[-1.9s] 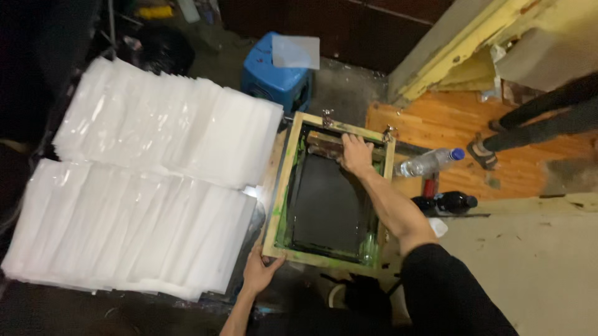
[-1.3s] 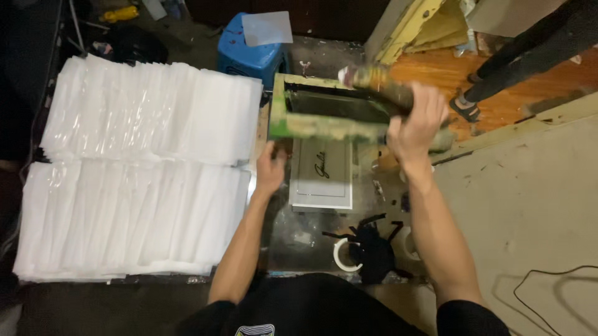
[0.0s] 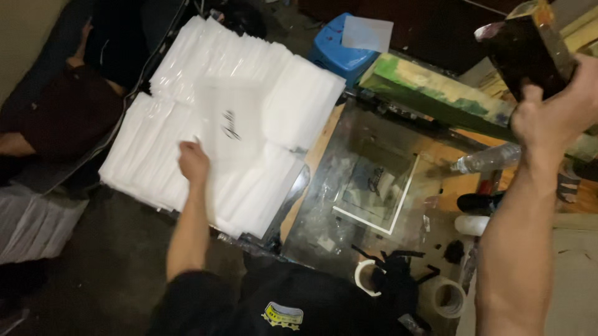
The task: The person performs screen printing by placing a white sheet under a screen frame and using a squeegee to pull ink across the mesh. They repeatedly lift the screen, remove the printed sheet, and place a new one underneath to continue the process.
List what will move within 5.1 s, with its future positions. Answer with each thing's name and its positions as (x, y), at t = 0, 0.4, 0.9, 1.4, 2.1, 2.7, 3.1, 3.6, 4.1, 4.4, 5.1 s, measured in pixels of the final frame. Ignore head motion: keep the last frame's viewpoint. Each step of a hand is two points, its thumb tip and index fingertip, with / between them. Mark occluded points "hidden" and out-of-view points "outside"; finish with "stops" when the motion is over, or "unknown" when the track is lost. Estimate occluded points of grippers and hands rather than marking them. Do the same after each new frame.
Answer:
wooden screen printing frame: (448, 98) (442, 101) (458, 105) (457, 104) (403, 158) (378, 172) (377, 172) (376, 175) (397, 155) (426, 120) (457, 110)
wooden squeegee: (531, 54) (522, 60) (526, 69) (520, 67) (411, 192) (377, 178) (376, 204) (394, 138) (416, 184) (494, 92) (516, 70)
translucent white plastic sheet: (229, 124) (202, 118) (202, 118) (202, 118) (202, 118) (202, 118) (202, 118) hidden hidden hidden hidden
translucent white plastic sheet: hidden hidden (318, 190) (380, 179) hidden hidden hidden hidden (366, 214) (377, 179) (213, 128)
left hand: (194, 140)/(194, 146) (235, 172)/(232, 157) (311, 201)/(312, 183) (386, 188)/(375, 166) (346, 218)/(335, 192) (302, 204)/(309, 214) (302, 206)/(308, 217) (301, 213)/(307, 220) (338, 198)/(322, 175) (346, 173)/(333, 177) (221, 161)/(205, 150)
right hand: (533, 80)/(562, 61) (527, 88)/(554, 65) (526, 97)/(559, 70) (524, 90)/(556, 69) (420, 205)/(422, 187) (380, 185)/(382, 185) (372, 217)/(378, 195) (395, 144)/(396, 132) (428, 202)/(431, 182) (501, 127)/(522, 93) (519, 91)/(546, 60)

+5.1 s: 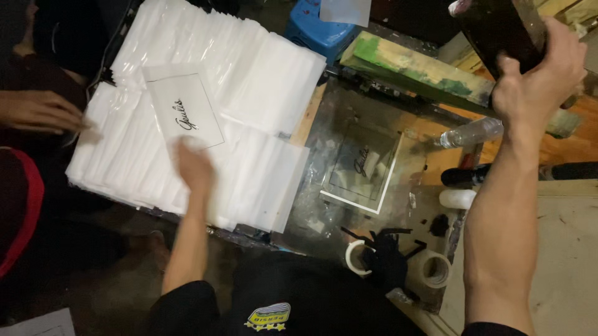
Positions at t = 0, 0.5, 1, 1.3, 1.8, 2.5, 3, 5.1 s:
wooden screen printing frame: (444, 82) (441, 78) (427, 82) (429, 84) (365, 146) (363, 148) (364, 147) (425, 64)
wooden squeegee: (505, 35) (494, 31) (485, 41) (481, 42) (386, 112) (357, 191) (382, 114) (478, 13)
translucent white plastic sheet: (184, 114) (206, 109) (206, 109) (206, 109) hidden hidden hidden hidden
translucent white plastic sheet: hidden (315, 174) (359, 156) (360, 156) hidden hidden hidden (169, 125)
left hand: (200, 149)/(182, 138) (332, 188)/(337, 172) (384, 175)/(379, 153) (386, 174)/(379, 151) (300, 183)/(314, 205) (298, 193)/(309, 209) (302, 185)/(304, 196) (265, 193)/(256, 168)
right hand: (507, 59)/(536, 23) (495, 62)/(524, 27) (488, 66)/(516, 30) (484, 66)/(513, 33) (381, 123)/(392, 103) (354, 205)/(358, 185) (375, 129)/(382, 108) (495, 64)/(487, 41)

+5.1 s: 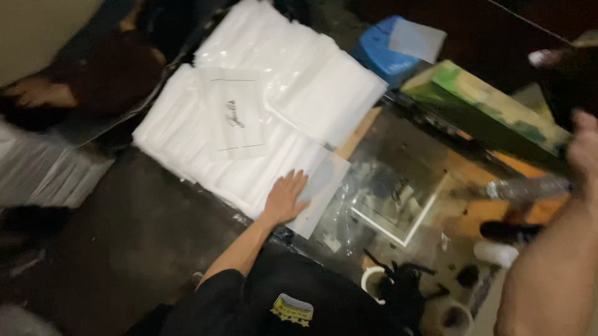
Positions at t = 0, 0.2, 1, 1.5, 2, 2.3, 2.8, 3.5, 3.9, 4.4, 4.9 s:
wooden screen printing frame: (500, 117) (509, 132) (516, 142) (412, 184) (413, 181) (411, 179) (411, 184) (505, 149) (514, 121) (512, 123) (509, 125)
wooden squeegee: (572, 79) outside (582, 113) (432, 176) (396, 221) (392, 225) (439, 152) (594, 126) outside outside outside
translucent white plastic sheet: (306, 189) (322, 190) (412, 192) hidden hidden hidden hidden (408, 194) (314, 152) (235, 118) (235, 118)
translucent white plastic sheet: hidden hidden hidden hidden hidden hidden hidden hidden hidden (286, 178) (379, 195)
left hand: (308, 201)/(306, 176) (317, 207)/(324, 193) (414, 218)/(416, 194) (348, 224)/(336, 209) (345, 220)/(330, 213) (344, 220)/(327, 205) (344, 220)/(329, 217) (368, 193)/(358, 198) (275, 165)/(273, 170) (276, 196)/(276, 176) (371, 214)/(375, 199)
right hand: (579, 133)/(576, 109) (593, 143)/outside (576, 138)/outside (425, 184)/(433, 171) (389, 231)/(397, 211) (391, 233)/(395, 217) (425, 167)/(440, 151) (590, 159)/outside outside unknown

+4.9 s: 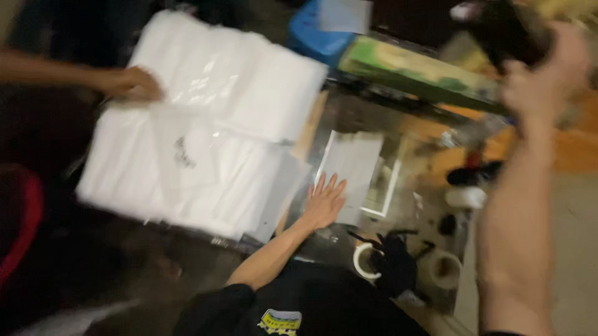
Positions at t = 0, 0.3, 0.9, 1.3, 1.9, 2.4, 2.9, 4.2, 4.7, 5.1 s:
wooden screen printing frame: (439, 79) (436, 86) (438, 82) (435, 95) (369, 155) (364, 153) (364, 152) (426, 83) (433, 79) (437, 77)
wooden squeegee: (509, 33) (498, 41) (502, 39) (495, 56) (388, 102) (366, 189) (377, 112) (491, 39) (494, 36) (496, 33)
translucent white plastic sheet: (346, 177) (371, 163) (371, 161) (374, 160) hidden hidden hidden (328, 159) (165, 129) (178, 135)
left hand: (343, 198)/(343, 182) (372, 190)/(369, 163) (369, 188)/(366, 161) (374, 178)/(367, 155) (328, 212)/(310, 201) (307, 196)/(301, 200) (306, 203)/(303, 208) (292, 168)/(290, 171) (134, 148)/(126, 151) (269, 202)/(273, 186)
right hand: (517, 65)/(543, 29) (504, 71)/(533, 39) (510, 70)/(535, 30) (503, 84)/(526, 50) (379, 114)/(387, 95) (361, 201)/(364, 181) (376, 127)/(378, 110) (499, 68)/(524, 33) unknown

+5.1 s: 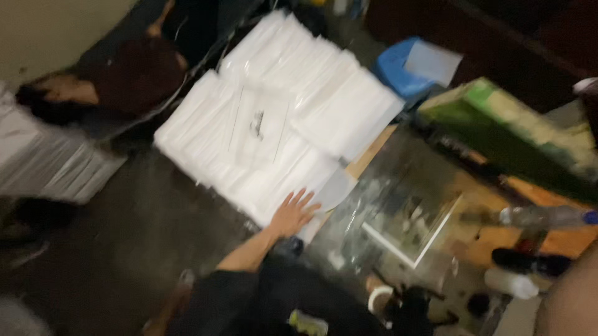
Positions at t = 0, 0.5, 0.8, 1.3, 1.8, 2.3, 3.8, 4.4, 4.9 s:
wooden screen printing frame: (533, 162) (539, 161) (535, 162) (536, 156) (536, 161) (454, 203) (426, 200) (514, 172) (510, 157)
wooden squeegee: outside outside outside outside outside (455, 235) (439, 196) (591, 171) outside
translucent white plastic sheet: (313, 198) (412, 212) (417, 211) (420, 210) (423, 213) hidden hidden (431, 207) (292, 132)
left hand: (313, 217)/(322, 203) (418, 244)/(420, 219) (427, 243)/(429, 216) (425, 243)/(427, 217) (424, 245)/(423, 216) (374, 240)/(369, 213) (359, 237)/(343, 226) (378, 204)/(372, 204) (251, 141)/(243, 142)

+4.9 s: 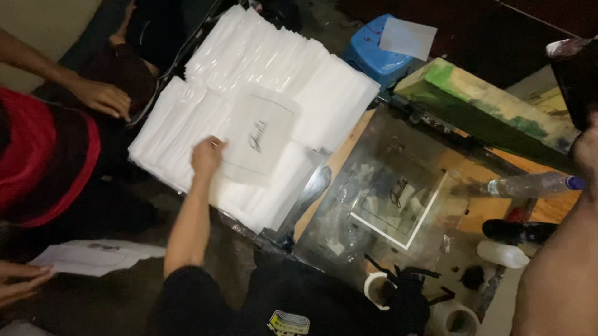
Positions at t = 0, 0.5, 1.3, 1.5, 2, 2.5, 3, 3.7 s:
wooden screen printing frame: (490, 131) (487, 117) (503, 132) (498, 133) (417, 174) (409, 178) (403, 177) (419, 171)
wooden squeegee: (582, 109) (592, 81) (575, 100) (571, 101) (425, 198) (418, 167) (388, 225) (431, 205)
translucent white plastic sheet: (257, 136) (248, 149) (248, 149) hidden hidden hidden hidden hidden
translucent white plastic sheet: hidden (307, 197) (402, 188) (401, 189) hidden hidden hidden hidden
left hand: (229, 142)/(220, 144) (308, 219)/(319, 206) (411, 217)/(415, 191) (412, 217)/(415, 190) (352, 225)/(341, 203) (349, 218)/(338, 204) (338, 223)/(320, 219) (333, 198)/(327, 210)

